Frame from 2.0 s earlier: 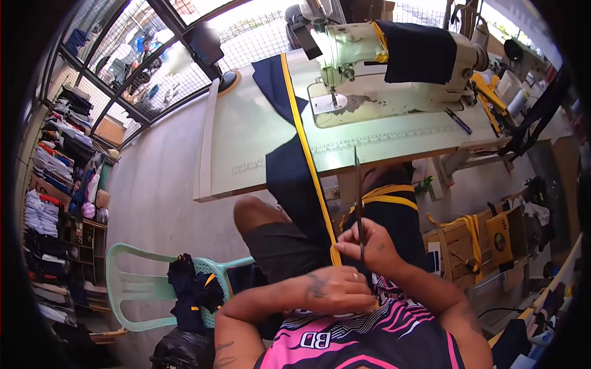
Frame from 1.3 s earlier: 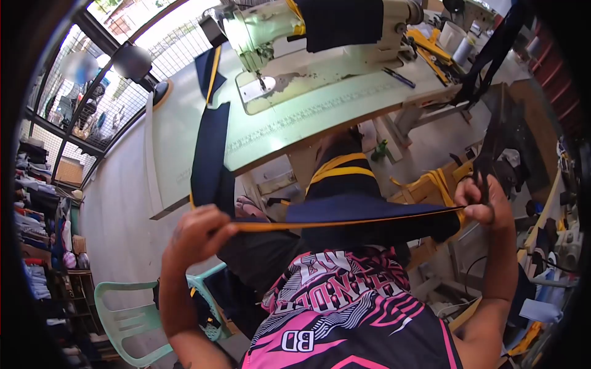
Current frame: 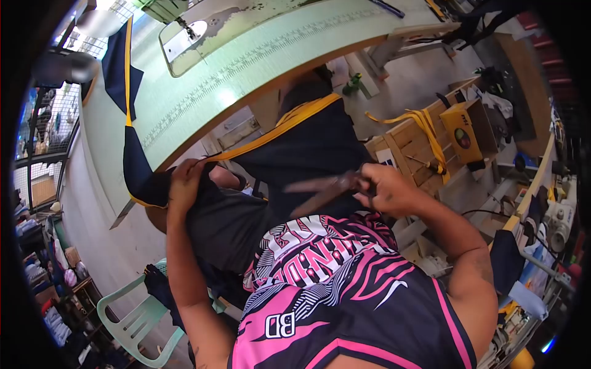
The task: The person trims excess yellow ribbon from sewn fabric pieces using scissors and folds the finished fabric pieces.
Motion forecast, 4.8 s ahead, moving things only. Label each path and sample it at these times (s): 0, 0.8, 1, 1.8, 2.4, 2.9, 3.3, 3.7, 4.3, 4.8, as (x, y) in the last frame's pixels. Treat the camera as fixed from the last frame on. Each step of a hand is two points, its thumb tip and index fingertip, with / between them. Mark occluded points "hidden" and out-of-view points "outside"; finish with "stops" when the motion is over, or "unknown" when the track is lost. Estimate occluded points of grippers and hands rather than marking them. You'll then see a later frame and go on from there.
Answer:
large metal scissors: (337, 187) (327, 199) (329, 192) (272, 226) (203, 312) outside (259, 212) (249, 216) (240, 217) (223, 215)
navy fabric piece with yellow ribbon: (300, 152) (296, 163) (295, 159) (294, 159) (291, 164) (288, 169) (286, 172) (295, 178) (290, 179) (305, 190)
navy fabric piece with yellow ribbon: (143, 173) (146, 174) (146, 172) (146, 177) (143, 172) (141, 168) (142, 184) (142, 183) (144, 183) (139, 194)
left hand: (201, 165)/(201, 165) (201, 165)/(202, 165) (198, 164)/(199, 164) (196, 166)/(196, 165) (201, 170)/(199, 168) (200, 175)/(199, 173) (204, 180)/(202, 178) (201, 180)/(202, 184) (200, 181)/(201, 189) (187, 186)/(201, 193)
right hand: (361, 194)/(368, 187) (361, 201)/(367, 200) (364, 198)/(371, 196) (332, 256)/(339, 242) (265, 346)/(238, 348) (265, 339)/(240, 339) (276, 248)/(295, 248) (260, 225)/(276, 247) (251, 234)/(267, 247) (248, 252)/(258, 244)

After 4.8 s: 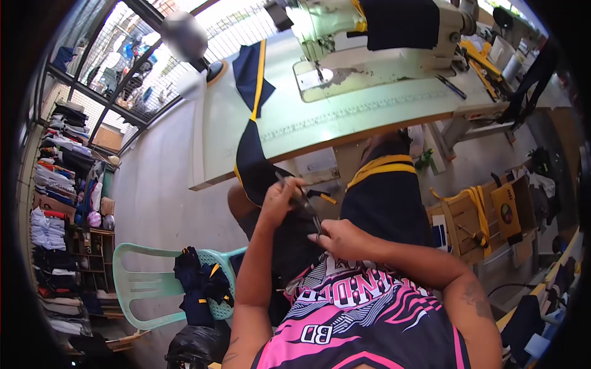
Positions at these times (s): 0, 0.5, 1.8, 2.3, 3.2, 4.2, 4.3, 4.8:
large metal scissors: (309, 210) (297, 206) (299, 210) (300, 209) (308, 203) (307, 202) (298, 201) (308, 219)
left hand: (290, 179)/(297, 190) (285, 189)/(293, 201) (286, 191)/(293, 201) (286, 190)/(294, 201) (289, 194)/(295, 199) (293, 189)/(298, 199) (293, 188)/(299, 198) (293, 191)/(301, 193)

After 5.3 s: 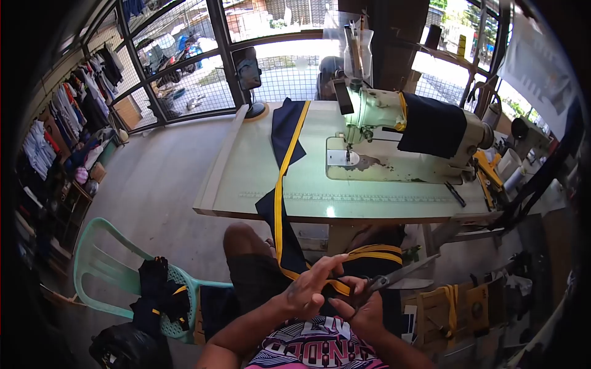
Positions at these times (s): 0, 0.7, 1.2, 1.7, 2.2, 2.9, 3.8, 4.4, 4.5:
large metal scissors: (380, 281) (510, 290) (515, 265) (454, 247) (424, 267) (312, 282) (309, 287) (336, 257) (330, 253)
navy fabric piece with yellow ribbon: (288, 240) (365, 284) (383, 309) (371, 282) (358, 279) (358, 281) (357, 281) (376, 285) (376, 285)
navy fabric piece with yellow ribbon: (289, 134) (285, 156) (252, 208) (246, 206) (248, 203) (251, 203) (249, 205) (262, 222) (268, 229)
left hand: (323, 295)/(345, 257) (299, 214)/(280, 217) (280, 284)/(277, 280) (302, 245)/(298, 246) (295, 250)/(296, 247) (296, 247)/(297, 242) (298, 249)/(297, 245) (312, 321)/(316, 318) (317, 326)/(321, 324)
right hand: (337, 305)/(357, 295) (463, 330)/(480, 315) (488, 292)/(496, 285) (437, 265)/(446, 263) (406, 294)/(407, 297) (312, 295)/(312, 313) (305, 302)/(308, 317) (311, 289)/(315, 292) (304, 287)/(309, 290)

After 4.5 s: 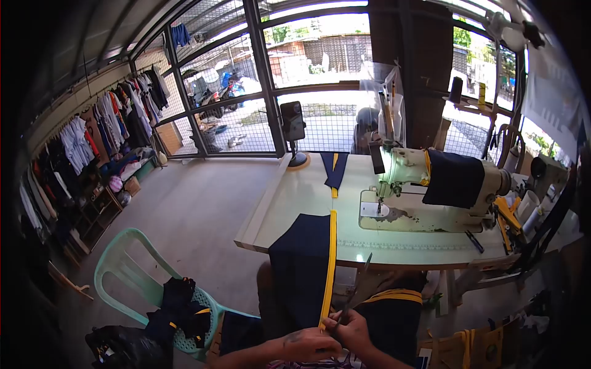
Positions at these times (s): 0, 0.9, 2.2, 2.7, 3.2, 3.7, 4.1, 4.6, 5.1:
large metal scissors: (356, 291) (484, 310) (431, 302) (343, 318) (340, 317) (339, 316) (338, 317) stops
navy fabric piece with yellow ribbon: (305, 266) (383, 333) (386, 311) stops
navy fabric piece with yellow ribbon: (334, 170) (316, 219) (299, 247) (299, 247) (299, 247) (299, 247) (299, 248) (301, 245) (302, 244)
left hand: (336, 352)/(340, 350) (303, 298)/(288, 296) (319, 294)/(319, 290) (313, 292)/(314, 289) (312, 292)/(313, 290) (311, 293)/(311, 290) (310, 293)/(310, 290) (311, 284)/(314, 280) (316, 286)/(319, 277)
right hand: (329, 318)/(333, 321) (457, 357)/(466, 350) (418, 322)/(419, 327) (347, 325)/(343, 343) (341, 322)/(338, 338) (340, 323)/(338, 338) (337, 326)/(337, 340) (333, 339)/(336, 350) (332, 348)/(341, 356)

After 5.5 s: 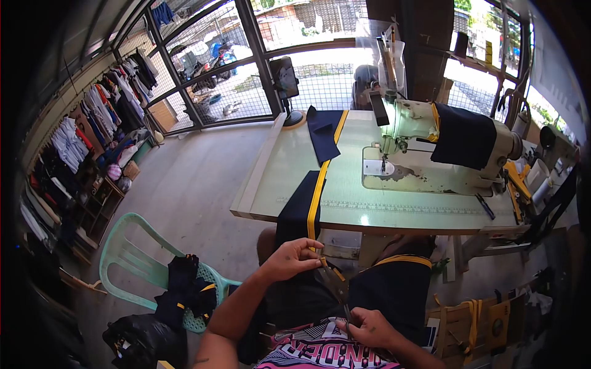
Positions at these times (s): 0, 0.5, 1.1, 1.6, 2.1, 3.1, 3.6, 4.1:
large metal scissors: (341, 293) (344, 293) (371, 278) (377, 292) (498, 319) (548, 256) (555, 243) (557, 242)
navy fabric piece with yellow ribbon: (303, 208) (301, 210) (327, 239) (336, 266) (391, 291) (437, 287) (452, 303) (456, 303)
navy fabric piece with yellow ribbon: (325, 132) (325, 132) (325, 132) (325, 132) (327, 156) (327, 258) (308, 250) (312, 246)
left hand: (318, 263)/(322, 249) (325, 265)/(328, 251) (342, 343)/(349, 338) (369, 263)/(371, 257) (371, 211)/(354, 211) (337, 297)/(343, 288) (349, 296)/(351, 296) (354, 271)/(357, 272)
right hand: (340, 324)/(352, 330) (341, 324)/(351, 332) (349, 304)/(354, 306) (343, 329)/(354, 325) outside (530, 287)/(535, 272) (534, 283)/(539, 261) (537, 285)/(542, 271)

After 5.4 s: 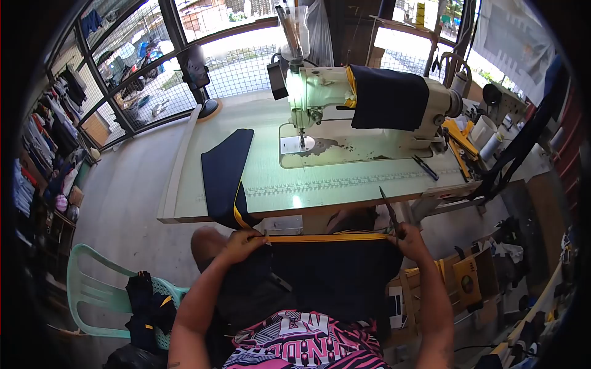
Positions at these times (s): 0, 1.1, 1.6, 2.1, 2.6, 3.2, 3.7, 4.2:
large metal scissors: (392, 217) (279, 283) (278, 284) (277, 284) (282, 279) (339, 259) (421, 266) (537, 263)
navy fabric piece with yellow ribbon: hidden hidden hidden hidden (235, 266) (205, 284) (263, 362) (314, 355)
navy fabric piece with yellow ribbon: (226, 175) (226, 175) (226, 175) (226, 175) (226, 175) (226, 175) (226, 175) (222, 187)
left hand: (265, 241)/(262, 240) (261, 244)/(263, 248) (260, 244)/(262, 249) (260, 244)/(262, 249) (255, 249)/(259, 254) (290, 292)/(293, 286) (320, 308)/(313, 301) (239, 288)/(236, 283)
right hand: (390, 240)/(398, 239) (279, 295)/(284, 311) (277, 298)/(281, 312) (276, 302)/(282, 313) (285, 304)/(289, 316) (301, 298)/(311, 295) (368, 310)/(386, 298) (496, 292)/(507, 285)

